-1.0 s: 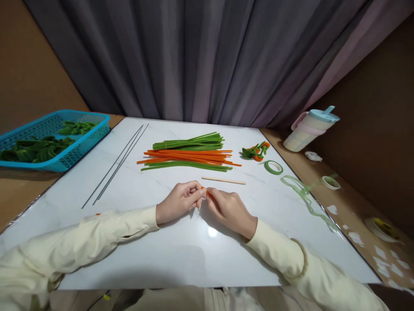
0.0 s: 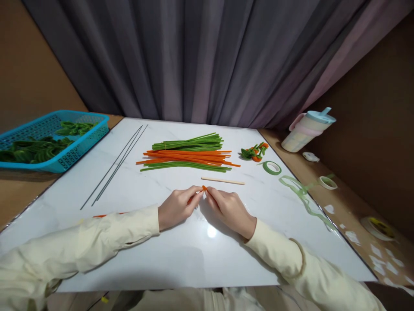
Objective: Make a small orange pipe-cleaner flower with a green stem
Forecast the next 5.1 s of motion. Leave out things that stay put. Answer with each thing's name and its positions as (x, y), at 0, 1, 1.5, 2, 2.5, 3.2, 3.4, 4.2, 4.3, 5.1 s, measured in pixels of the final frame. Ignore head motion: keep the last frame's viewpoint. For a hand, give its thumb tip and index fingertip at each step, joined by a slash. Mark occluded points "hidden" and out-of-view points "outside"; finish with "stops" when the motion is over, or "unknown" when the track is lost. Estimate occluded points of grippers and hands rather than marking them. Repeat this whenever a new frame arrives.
orange pipe cleaner: (103, 215) (124, 212) (134, 209) (135, 208) (134, 209) (139, 208) (139, 208) (145, 203) stops
orange pipe cleaner: (205, 188) (206, 189) (205, 189) (205, 189) (206, 189) (206, 190) (205, 189) (255, 208) (255, 208) (237, 199)
thin wooden stick: (223, 181) (223, 181) (223, 181) (223, 181) (223, 181) (223, 181) (223, 181) (223, 181) (223, 181) (207, 170)
right hand: (209, 195)/(207, 197) (208, 197)/(208, 200) (209, 197)/(207, 199) (210, 197)/(207, 198) (209, 197)/(208, 199) (209, 198)/(208, 200) (208, 196)/(208, 199) (211, 196)/(203, 190) (211, 196)/(201, 189) (215, 175)/(204, 169)

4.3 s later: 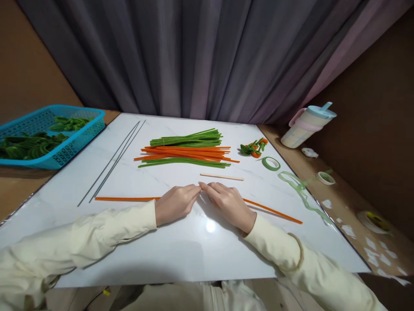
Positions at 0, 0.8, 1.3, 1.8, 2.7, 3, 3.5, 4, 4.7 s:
orange pipe cleaner: (144, 200) (142, 200) (143, 200) (147, 199) (148, 198) (149, 196) (150, 196) (153, 193) (156, 192)
orange pipe cleaner: (254, 204) (236, 195) (251, 201) (244, 204) (263, 205) (269, 206) stops
thin wooden stick: (221, 177) (205, 166) (232, 166) (256, 159) (224, 182) (224, 186) (226, 193) (223, 191) (220, 192)
left hand: (197, 194)/(203, 193) (198, 188)/(203, 189) (199, 190)/(202, 193) (201, 194)/(201, 194) (203, 196)/(201, 194) (203, 196)/(199, 197) (203, 197)/(199, 199) (201, 200)/(198, 203) (196, 200)/(200, 203)
right hand: (210, 192)/(200, 185) (214, 171)/(203, 165) (240, 159)/(241, 141) (228, 161)/(232, 164) (204, 189)/(200, 190) (206, 192)/(201, 194) (206, 198)/(202, 199) (205, 200)/(204, 201) (206, 199)/(205, 203)

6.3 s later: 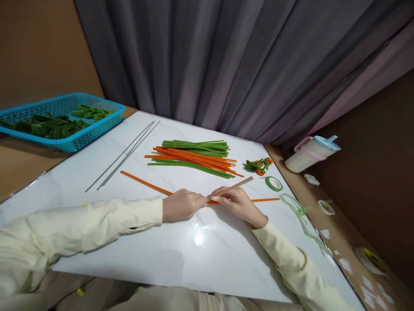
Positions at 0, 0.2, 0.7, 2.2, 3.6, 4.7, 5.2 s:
orange pipe cleaner: (160, 190) (160, 188) (166, 185) (172, 184) stops
orange pipe cleaner: (256, 200) (257, 201) (256, 203) (267, 212) (279, 226) (280, 228) (281, 231)
thin wooden stick: (232, 187) (235, 182) (229, 184) (233, 197) (235, 206) (240, 213) (241, 219)
left hand: (204, 204)/(204, 205) (209, 202)/(202, 204) (209, 210)/(203, 212) (205, 211)/(202, 215) (207, 217)/(201, 216) stops
right hand: (214, 198)/(210, 200) (217, 190)/(214, 193) (213, 198)/(210, 203) (213, 216)/(209, 213) (213, 217)/(209, 217) (213, 220)/(212, 221) (215, 222)/(216, 225)

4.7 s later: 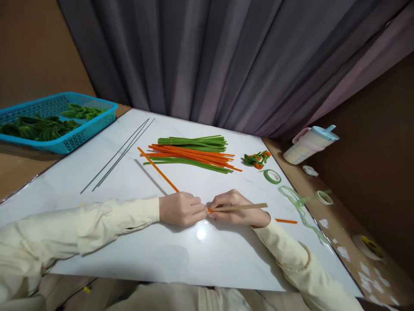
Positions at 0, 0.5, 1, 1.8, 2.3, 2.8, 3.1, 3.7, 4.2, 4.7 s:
orange pipe cleaner: (279, 220) (280, 223) (279, 221) (265, 206) (266, 205) (289, 232) (291, 232) (283, 225) (272, 216) (244, 209)
thin wooden stick: (238, 207) (240, 213) (240, 210) (240, 207) (238, 208) (239, 210) (239, 208) (237, 205) (238, 208) (240, 174)
right hand: (212, 215)/(211, 216) (214, 217)/(215, 221) (211, 220)/(213, 219) (212, 216)/(216, 218) (211, 219)/(214, 220) (212, 220)/(217, 224) (213, 221)/(216, 222) (211, 220)/(213, 219) (212, 220)/(215, 225) (222, 183)/(218, 188)

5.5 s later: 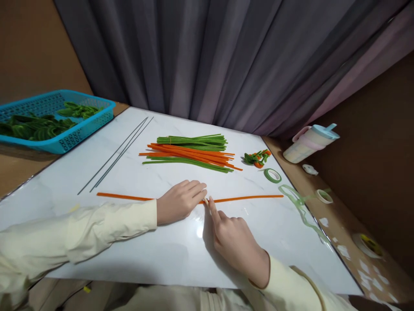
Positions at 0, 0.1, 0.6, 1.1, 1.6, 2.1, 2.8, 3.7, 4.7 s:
orange pipe cleaner: (148, 199) (147, 199) (150, 197) (151, 197) (150, 194) (160, 198) (211, 206) (156, 209) (135, 205)
orange pipe cleaner: (246, 197) (245, 197) (244, 198) (249, 197) (251, 195) (254, 196) (255, 194) (251, 193) (253, 191)
thin wooden stick: (208, 205) (208, 205) (208, 208) (210, 209) (215, 208) (216, 203) (219, 205) (215, 206) (220, 210)
left hand: (198, 197)/(205, 195) (198, 201)/(208, 199) (201, 208)/(212, 199) (207, 218)/(217, 198) (212, 218)/(222, 196) (210, 206)/(205, 200) (209, 204)/(204, 210) (211, 217)/(218, 206) (217, 223)/(224, 206)
right hand: (223, 228)/(208, 200) (220, 227)/(207, 201) (208, 235)/(208, 211) (207, 235)/(210, 209) (210, 228)/(216, 207) (230, 225)/(220, 207) (233, 227)/(221, 207) (221, 226)/(215, 209) (222, 222)/(220, 205)

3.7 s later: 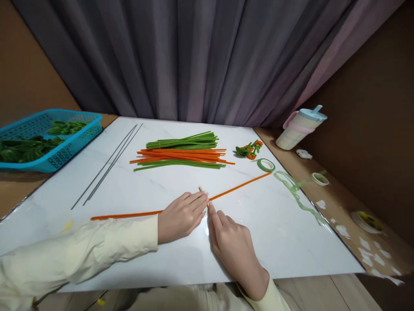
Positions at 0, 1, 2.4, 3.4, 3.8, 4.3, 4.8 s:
orange pipe cleaner: (149, 213) (128, 212) (134, 209) (137, 209) (142, 207) (146, 206) (146, 206)
thin wooden stick: (209, 203) (214, 206) (212, 198) (217, 198) stops
left hand: (205, 214)/(211, 203) (211, 220)/(218, 201) (212, 224)/(214, 191) (212, 224)/(217, 198) (212, 224)/(218, 195) stops
right hand: (217, 222)/(210, 206) (217, 218)/(214, 201) (218, 220)/(210, 199) (217, 216)/(219, 196) (217, 217)/(216, 195) stops

